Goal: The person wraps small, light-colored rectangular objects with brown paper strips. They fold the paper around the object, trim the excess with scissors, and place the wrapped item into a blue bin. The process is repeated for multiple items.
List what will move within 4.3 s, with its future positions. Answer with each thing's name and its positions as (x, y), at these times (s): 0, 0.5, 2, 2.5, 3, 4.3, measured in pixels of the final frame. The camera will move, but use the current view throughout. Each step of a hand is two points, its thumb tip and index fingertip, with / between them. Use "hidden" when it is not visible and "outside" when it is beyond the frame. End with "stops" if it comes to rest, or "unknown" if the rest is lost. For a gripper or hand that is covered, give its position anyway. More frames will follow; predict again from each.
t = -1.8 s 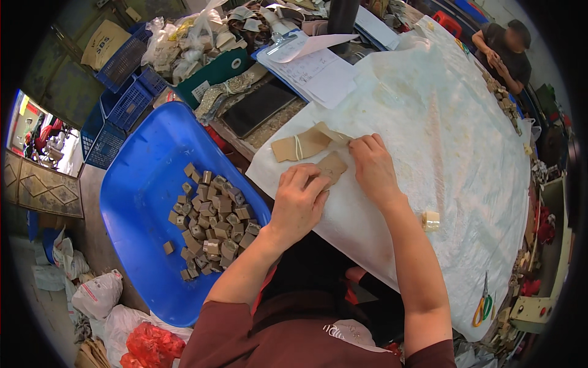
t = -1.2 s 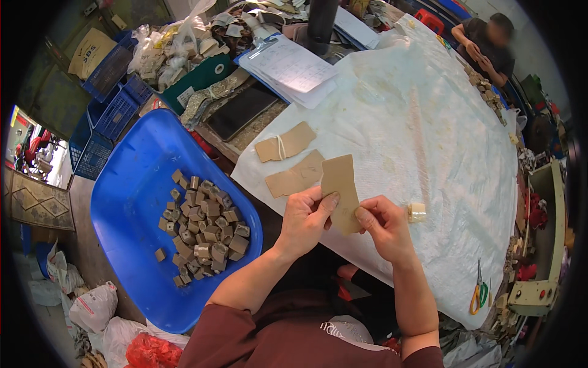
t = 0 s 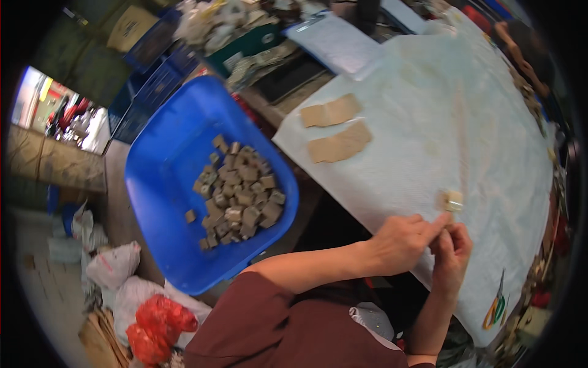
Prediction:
brown paper strip: (447, 224) (449, 232) (478, 269) (448, 245) (452, 253) (431, 296)
cream plastic block: (450, 201) (450, 201) (450, 201) (448, 202) (422, 172) (417, 275)
left hand: (423, 241)/(446, 212) (433, 238)/(437, 231) (402, 206)/(417, 194) (444, 208)/(457, 194) (421, 169)/(429, 159) (404, 285)/(431, 272)
right hand: (442, 230)/(440, 234) (441, 243)/(440, 245) (477, 267)/(478, 261) (452, 240)/(449, 241) (455, 249)/(454, 247) (430, 293)/(432, 293)

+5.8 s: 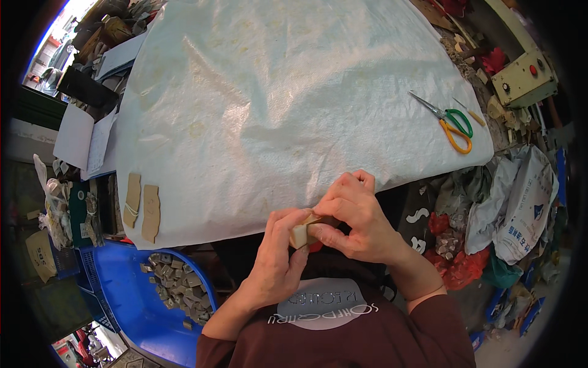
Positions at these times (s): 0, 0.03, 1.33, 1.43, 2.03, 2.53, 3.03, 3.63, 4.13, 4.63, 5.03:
brown paper strip: (323, 224) (324, 224) (334, 213) (336, 211) (348, 214) (348, 217) (342, 219) (348, 230) (343, 228) (331, 231) (327, 231)
cream plastic block: (301, 233) (302, 233) (287, 232) (290, 231) (304, 250) (308, 228) (315, 240) (323, 245) (321, 228) (331, 236) (334, 231)
left hand: (294, 247)/(305, 212) (295, 247)/(307, 212) (305, 241)/(284, 213) (306, 243)/(289, 215) (317, 267)/(309, 237) (329, 250)/(300, 208) (330, 264)/(310, 218) (330, 259)/(321, 230) (343, 239)/(308, 198) (336, 242)/(328, 212) (340, 243)/(324, 218)
right hand: (314, 236)/(318, 219) (313, 237)/(317, 220) (307, 270)/(303, 240) (309, 257)/(305, 227) (330, 234)/(325, 228) (323, 237)/(327, 224) (330, 231)/(339, 222) (341, 235)/(346, 227) (341, 232)/(352, 220) (332, 249)/(348, 237) (334, 243)/(348, 230)

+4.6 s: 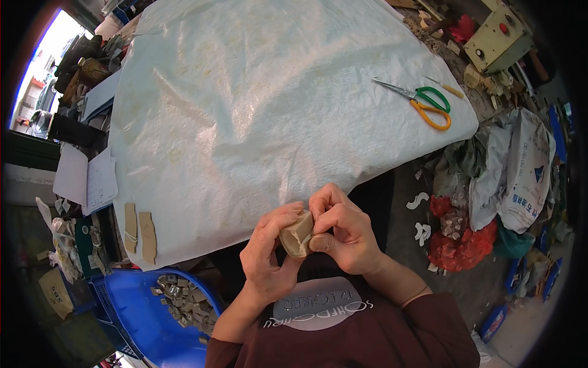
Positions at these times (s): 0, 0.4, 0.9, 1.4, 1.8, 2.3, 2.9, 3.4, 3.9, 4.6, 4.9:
brown paper strip: (301, 232) (298, 232) (303, 241) (299, 232) (303, 228) (301, 223) (293, 226) (300, 225) (315, 238) (304, 228) (296, 228)
cream plastic block: (296, 236) (297, 232) (303, 241) (299, 232) (303, 228) (301, 223) (296, 226) (304, 225) (306, 235) (304, 229) (296, 232)
left hand: (312, 242)/(295, 214) (315, 242)/(291, 220) (321, 250)/(298, 232) (321, 237)/(290, 222) (324, 231)/(293, 222) (316, 222)/(294, 218) (304, 246)/(286, 208) (308, 246)/(290, 206) (304, 262)/(306, 199) (307, 246)/(316, 208) (293, 242)/(312, 217)
right hand: (304, 249)/(318, 236) (306, 243)/(320, 229) (320, 233)/(321, 221) (336, 212)/(313, 190) (321, 219)/(303, 209) (304, 238)/(298, 201) (313, 238)/(299, 203) (317, 232)/(304, 211) (318, 237)/(297, 209) (307, 232)/(293, 213) (305, 243)/(295, 224)

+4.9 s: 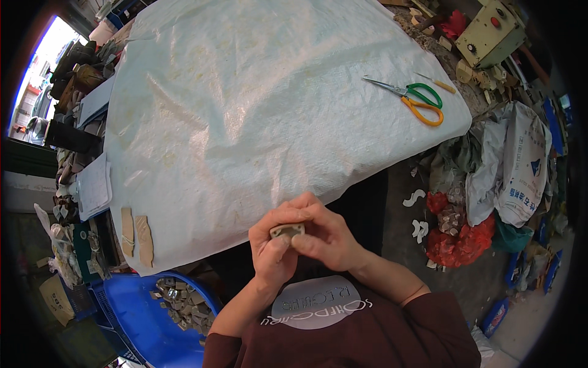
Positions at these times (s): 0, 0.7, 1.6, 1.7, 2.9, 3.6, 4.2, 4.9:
brown paper strip: (288, 227) (293, 243) (296, 228) (296, 226) (291, 211) (278, 224) (286, 220) (304, 261)
cream plastic block: (288, 231) (292, 240) (290, 227) (288, 225) (289, 211) (275, 224) (286, 223) (304, 260)
left hand: (285, 242)/(304, 216) (286, 231)/(300, 214) (246, 208)/(285, 185) (242, 208)/(283, 184) (282, 221)/(292, 198) (252, 229)/(271, 198) (277, 227)/(286, 205) (292, 248)/(305, 222)
right hand: (297, 242)/(287, 223) (290, 256)/(282, 221) (295, 257)/(290, 211) (297, 255)/(294, 205) (302, 230)/(295, 200) (285, 229)/(280, 211) (297, 231)/(295, 209) (287, 238)/(294, 246)

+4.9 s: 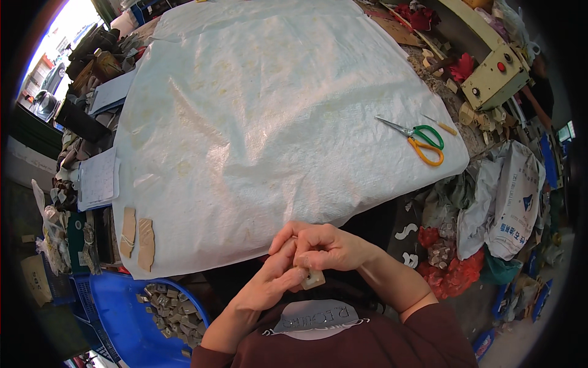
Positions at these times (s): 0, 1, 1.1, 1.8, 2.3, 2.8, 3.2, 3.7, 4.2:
brown paper strip: (312, 280) (305, 254) (306, 255) (297, 243) (217, 242) hidden hidden hidden hidden
cream plastic block: (312, 279) (305, 253) (306, 253) (296, 237) (217, 242) hidden hidden hidden hidden
left hand: (304, 267)/(314, 245) (293, 236)/(309, 231) (294, 238)/(308, 234) (278, 232)/(307, 227) (209, 252)/(207, 235) (171, 315)/(164, 316) (159, 314)/(151, 311) (161, 310)/(151, 309) (171, 302)/(149, 295)
right hand: (300, 258)/(304, 266) (319, 242)/(293, 238) (317, 245)/(293, 237) (308, 232)/(292, 222) (298, 225)/(290, 198) (277, 194)/(268, 181) (282, 191)/(279, 180) (282, 190)/(281, 177) (190, 270)/(179, 261)

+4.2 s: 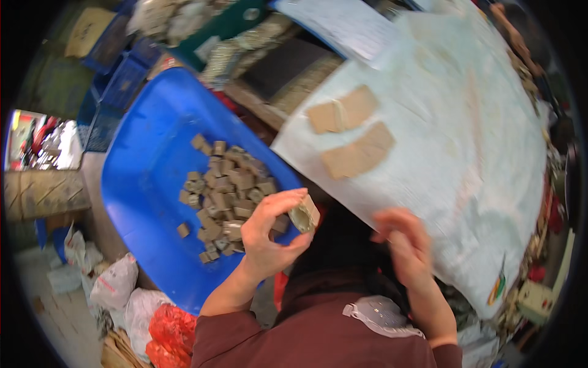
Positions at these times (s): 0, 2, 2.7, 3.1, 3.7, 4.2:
banded bundle of brown strips: (342, 111) (342, 111) (329, 109) (355, 125) (413, 115) (513, 170)
loose stack of brown strips: (358, 153) (367, 139) (336, 116) (359, 130) (418, 119) (514, 172)
left hand: (305, 225)/(295, 198) (348, 160)/(360, 126) (328, 136)/(324, 94) (351, 156)/(348, 106) (410, 117)/(408, 117) (507, 178)/(497, 167)
right hand: (394, 236)/(388, 216) (460, 238)/(467, 230) (459, 240)/(467, 232) (455, 238)/(464, 230) (460, 231)/(461, 223) (505, 211)/(515, 199)

